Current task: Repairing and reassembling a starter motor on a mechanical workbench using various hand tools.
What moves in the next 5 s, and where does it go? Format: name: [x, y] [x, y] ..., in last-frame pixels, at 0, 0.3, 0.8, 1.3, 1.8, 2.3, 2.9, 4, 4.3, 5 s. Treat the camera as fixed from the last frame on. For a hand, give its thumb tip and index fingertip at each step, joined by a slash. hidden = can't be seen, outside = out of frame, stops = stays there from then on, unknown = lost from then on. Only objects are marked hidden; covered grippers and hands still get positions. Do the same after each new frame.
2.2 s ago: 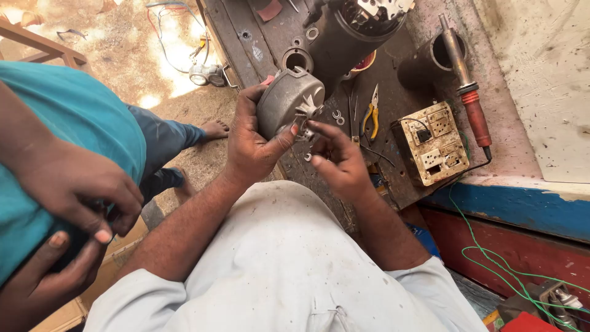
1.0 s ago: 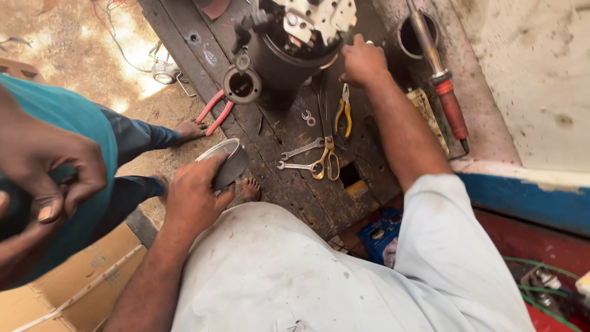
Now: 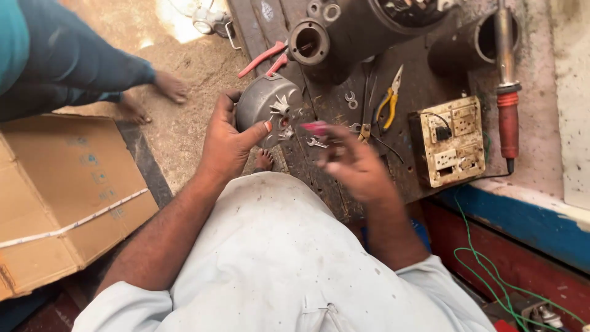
round grey metal end cap: [268, 111] [265, 111] [267, 106] [265, 114] [269, 104] [220, 94] [201, 77] [208, 77] [206, 78] [202, 85]
left hand: [269, 127]/[250, 95] [268, 130]/[247, 97] [268, 137]/[248, 100] [265, 134]/[243, 96] [267, 131]/[248, 93] [216, 111]/[198, 80] [200, 90]/[179, 68] [204, 88]/[186, 63] [203, 91]/[184, 66] [200, 97]/[180, 74]
right hand: [330, 171]/[323, 128] [300, 170]/[294, 131] [302, 162]/[294, 125] [297, 164]/[294, 127] [296, 161]/[291, 125] [452, 98]/[461, 60] [507, 27]/[478, 16] [482, 58]/[461, 38] [479, 47]/[462, 23] [447, 87]/[461, 11]

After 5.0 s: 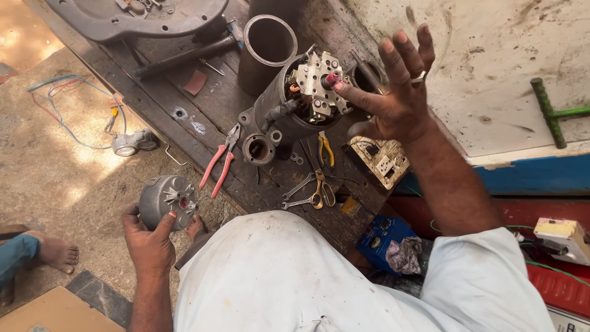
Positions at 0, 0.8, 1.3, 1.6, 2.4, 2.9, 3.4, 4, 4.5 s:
round grey metal end cap: [168, 203] [170, 206] [171, 206] [172, 206] [177, 204] [175, 203] [176, 202] [177, 193] [177, 181]
left hand: [171, 214]/[144, 203] [175, 217]/[147, 209] [176, 217]/[149, 209] [177, 217]/[150, 208] [181, 216]/[155, 205] [181, 215]/[154, 204] [180, 213]/[155, 202] [180, 205]/[155, 193] [179, 193]/[153, 178]
right hand: [356, 135]/[338, 86] [428, 26]/[348, 67] [433, 27]/[363, 67] [421, 44]/[349, 71] [359, 112]/[334, 84] [418, 74]/[359, 77] [429, 73]/[351, 78] [342, 136]/[347, 80] [333, 142]/[355, 86]

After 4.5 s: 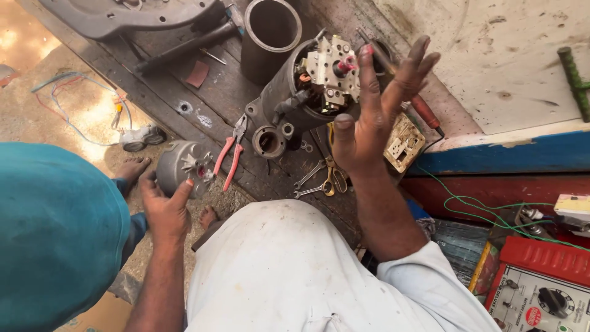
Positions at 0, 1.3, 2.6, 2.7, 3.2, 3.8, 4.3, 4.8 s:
round grey metal end cap: [185, 169] [222, 97] stops
crumpled pale pink rag: [422, 227] [422, 227] [422, 227] [422, 227] [422, 227] [422, 227] [447, 218] [431, 230]
left hand: [189, 181]/[162, 168] [206, 100]/[198, 98] [185, 201]/[181, 202] [186, 201]/[183, 202] [188, 197]/[183, 197] [213, 183]/[210, 184] [237, 194]/[230, 189] [325, 226]/[325, 202]
right hand: [344, 119]/[365, 54] [402, 153]/[378, 138] [309, 83]/[317, 74] [306, 78]/[313, 67] [298, 90]/[294, 76] [433, 187]/[406, 174] [432, 221]/[463, 230] [429, 238]/[434, 229]

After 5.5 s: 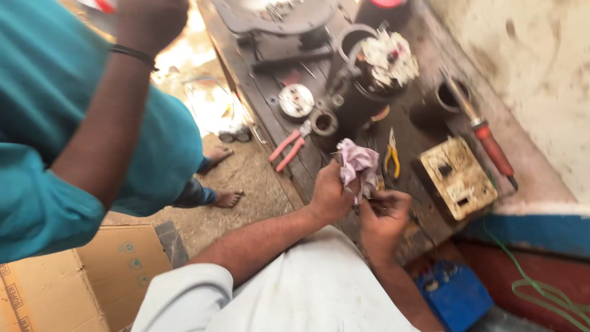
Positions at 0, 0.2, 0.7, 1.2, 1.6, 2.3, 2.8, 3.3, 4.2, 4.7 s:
crumpled pale pink rag: [358, 166] [343, 163] [359, 203] [364, 206] [368, 205] [337, 214] stops
red and white cardboard strip: hidden hidden hidden hidden [143, 22] [270, 130] [294, 166] [270, 198] [260, 190] [254, 214]
left hand: [359, 170]/[361, 156] [351, 158]/[359, 161] [289, 186]/[281, 155] [215, 166]/[198, 135] [175, 139]/[155, 108] [252, 117]/[255, 80] [300, 165]/[293, 121] [278, 199]/[278, 162] [256, 191]/[258, 185] [270, 200]/[269, 200]
right hand: [362, 197]/[372, 191] [341, 198]/[351, 166] [364, 215]/[371, 202] [363, 219]/[374, 206] [372, 219]/[377, 213] [348, 199]/[349, 178] [305, 184]/[299, 176] [288, 184]/[294, 191] [281, 160]/[276, 175] [269, 185]/[272, 193]

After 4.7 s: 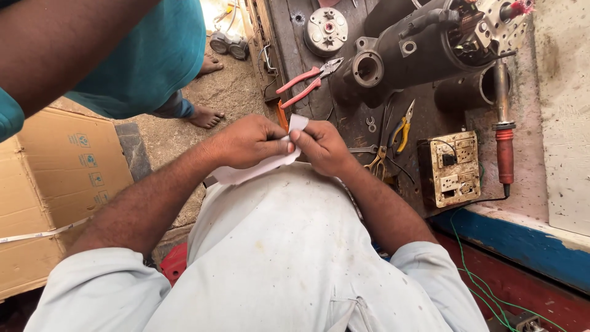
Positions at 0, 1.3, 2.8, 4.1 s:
red and white cardboard strip: [272, 157] [281, 142] [321, 114] [484, 63]
left hand: [292, 150]/[287, 149] [282, 143]/[280, 139] [313, 132]/[314, 119] [461, 60]/[461, 48]
right hand: [295, 135]/[292, 143] [290, 130]/[295, 144] [324, 130]/[326, 127] [479, 78]/[485, 77]

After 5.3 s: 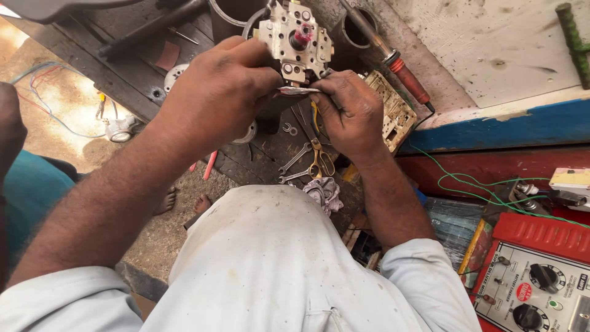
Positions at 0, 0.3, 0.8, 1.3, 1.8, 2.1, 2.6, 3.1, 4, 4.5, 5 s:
red and white cardboard strip: [297, 90] [297, 92] [295, 93] [289, 88] [290, 85] [284, 86] [283, 92] [262, 94] stops
left hand: [270, 93]/[271, 85] [262, 87]/[269, 84] [276, 93]/[271, 87] [272, 94]/[268, 77] [277, 80]/[265, 71] [274, 82]/[266, 71] [274, 93]/[281, 69] [271, 61]/[254, 16] [120, 141]/[107, 119] [130, 164]/[117, 147] [133, 146]/[122, 133]
right hand: [310, 94]/[317, 86] [313, 93]/[319, 87] [313, 97]/[319, 88] [309, 91]/[315, 86] [306, 90]/[314, 81] [289, 88]/[291, 71] [288, 103]/[292, 80] [305, 70]/[306, 34] [293, 185]/[289, 171] [272, 196]/[268, 178] [271, 196]/[268, 178]

